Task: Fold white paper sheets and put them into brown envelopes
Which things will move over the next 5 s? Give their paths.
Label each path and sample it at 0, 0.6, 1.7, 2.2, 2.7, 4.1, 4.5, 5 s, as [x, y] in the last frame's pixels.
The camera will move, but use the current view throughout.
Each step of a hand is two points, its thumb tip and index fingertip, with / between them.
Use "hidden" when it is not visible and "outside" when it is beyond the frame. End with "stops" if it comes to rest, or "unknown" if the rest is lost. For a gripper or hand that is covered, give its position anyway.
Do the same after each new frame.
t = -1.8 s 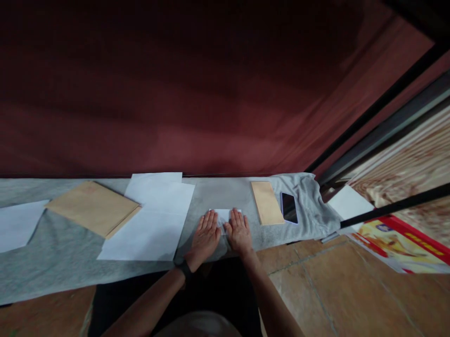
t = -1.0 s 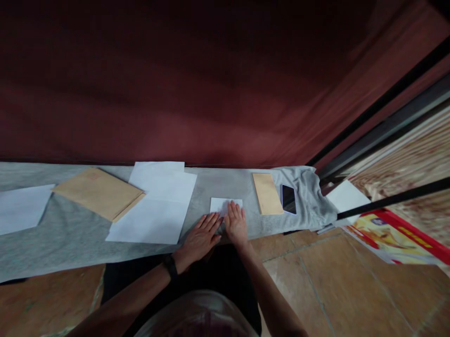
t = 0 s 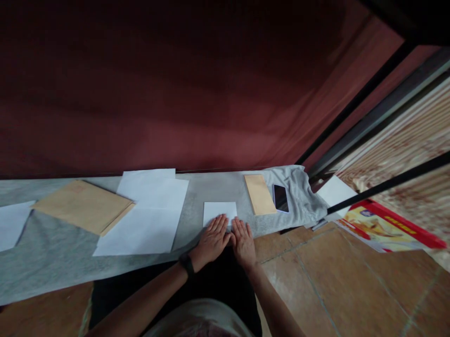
brown envelope: [83, 206] [83, 206] [81, 210] [77, 208] hidden [158, 200] stops
left hand: [229, 237]/[229, 221] [217, 239]/[222, 226] [81, 216]/[64, 228] [90, 221]/[64, 226] unknown
right hand: [231, 235]/[232, 222] [223, 232]/[223, 220] [219, 221]/[222, 209] [220, 219]/[223, 207] [220, 219]/[223, 207] [220, 219]/[223, 206] [222, 219]/[223, 207] [221, 233]/[222, 219]

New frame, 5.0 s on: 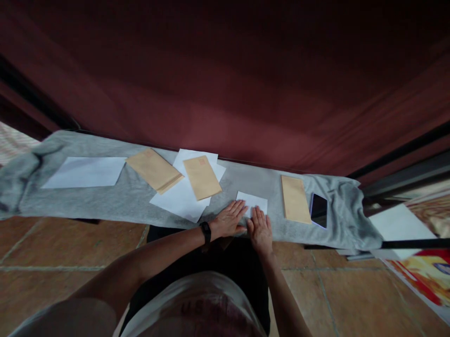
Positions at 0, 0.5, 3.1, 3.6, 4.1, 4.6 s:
brown envelope: [202, 177] [202, 177] [225, 208] [214, 200] [205, 199] [205, 200]
left hand: [247, 229]/[247, 208] [246, 214]/[247, 201] [224, 223]/[239, 203] [217, 212]/[225, 188] [211, 212]/[216, 186] [211, 213]/[217, 187]
right hand: [249, 222]/[252, 210] [255, 222]/[261, 211] unknown

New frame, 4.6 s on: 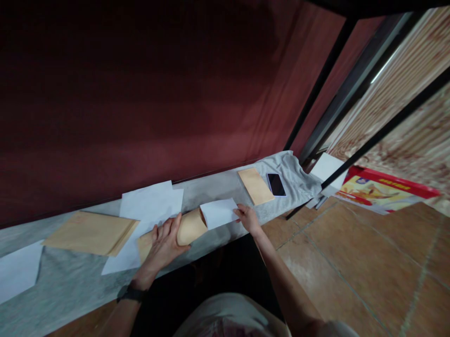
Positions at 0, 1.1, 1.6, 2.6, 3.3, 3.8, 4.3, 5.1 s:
brown envelope: [174, 234] [178, 232] [186, 229] [198, 214] [203, 207] [215, 203] [212, 202] [211, 202]
left hand: [185, 242]/[179, 214] [189, 241]/[181, 211] [196, 240]/[191, 210] [203, 228]/[198, 203] [219, 224]/[216, 220] [207, 217]/[205, 212] [225, 196]/[225, 187] [220, 228]/[220, 214]
right hand: [233, 210]/[232, 213] [235, 212]/[231, 214] [227, 215]/[228, 222] [223, 213]/[223, 217] [227, 213]/[226, 214] [237, 211]/[233, 205] [224, 217]/[219, 211] [221, 210]/[217, 203]

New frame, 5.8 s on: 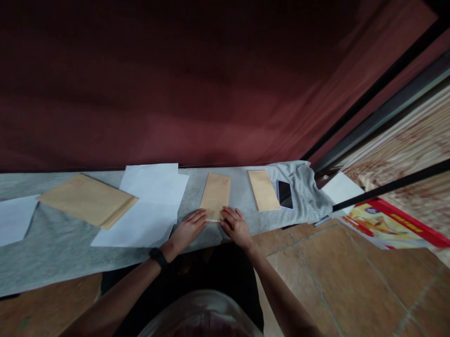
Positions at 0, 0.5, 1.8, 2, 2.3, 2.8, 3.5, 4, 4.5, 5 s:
left hand: [205, 224]/[209, 219] [202, 226]/[209, 224] [202, 217]/[205, 208] [204, 216]/[203, 211] [207, 215]/[206, 217] [217, 216]/[210, 209] [212, 216]/[215, 211] [228, 189]/[229, 180] [224, 210]/[229, 199] [220, 240]/[227, 227]
right hand: [222, 223]/[220, 212] [222, 227]/[220, 225] [216, 230]/[219, 215] [216, 230]/[219, 215] [213, 225]/[219, 211] [227, 214]/[216, 216] [221, 232]/[220, 218] [221, 231]/[221, 216] [224, 230]/[221, 219] [224, 216]/[219, 208]

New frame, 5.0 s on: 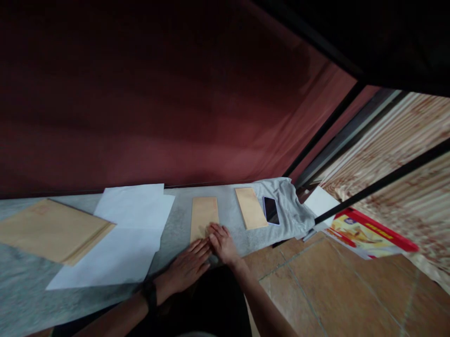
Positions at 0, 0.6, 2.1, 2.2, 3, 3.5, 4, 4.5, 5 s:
brown envelope: [205, 221] [204, 221] [206, 220] [208, 220] [256, 203] [253, 207] stops
white paper sheet: [122, 242] [122, 242] [122, 242] [122, 242] [122, 242] [122, 242] [122, 242] [121, 242] [152, 239]
left hand: [208, 265]/[216, 250] [209, 267]/[215, 249] [195, 240]/[192, 235] [196, 242]/[194, 235] [201, 245]/[198, 239] [199, 249]/[196, 245] [190, 256]/[187, 253] [154, 262]/[145, 253] [172, 258]/[181, 241]
right hand: [212, 237]/[207, 229] [208, 231]/[210, 217] [218, 237]/[222, 233] [220, 237]/[224, 232] [256, 215]/[260, 224] [257, 218]/[258, 225] [255, 222]/[255, 228] [225, 238]/[223, 235] [219, 236]/[217, 233]

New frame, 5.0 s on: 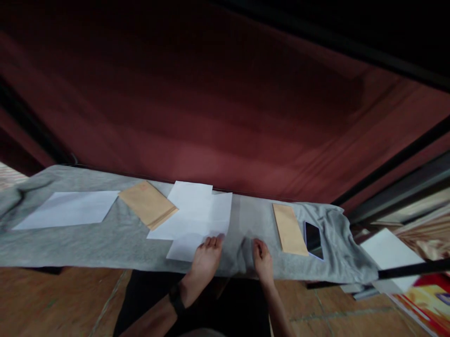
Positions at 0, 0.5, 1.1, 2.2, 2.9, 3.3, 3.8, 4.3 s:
white paper sheet: [204, 227] [237, 229] [241, 229] [241, 226] [241, 227] [239, 228] [240, 228] [242, 225]
left hand: [214, 249]/[221, 237] [246, 258]/[247, 246] [239, 229]/[243, 217] [234, 237]/[239, 224] [228, 257]/[231, 240] [240, 268]/[245, 252] [245, 263]/[249, 248] [229, 250]/[230, 234]

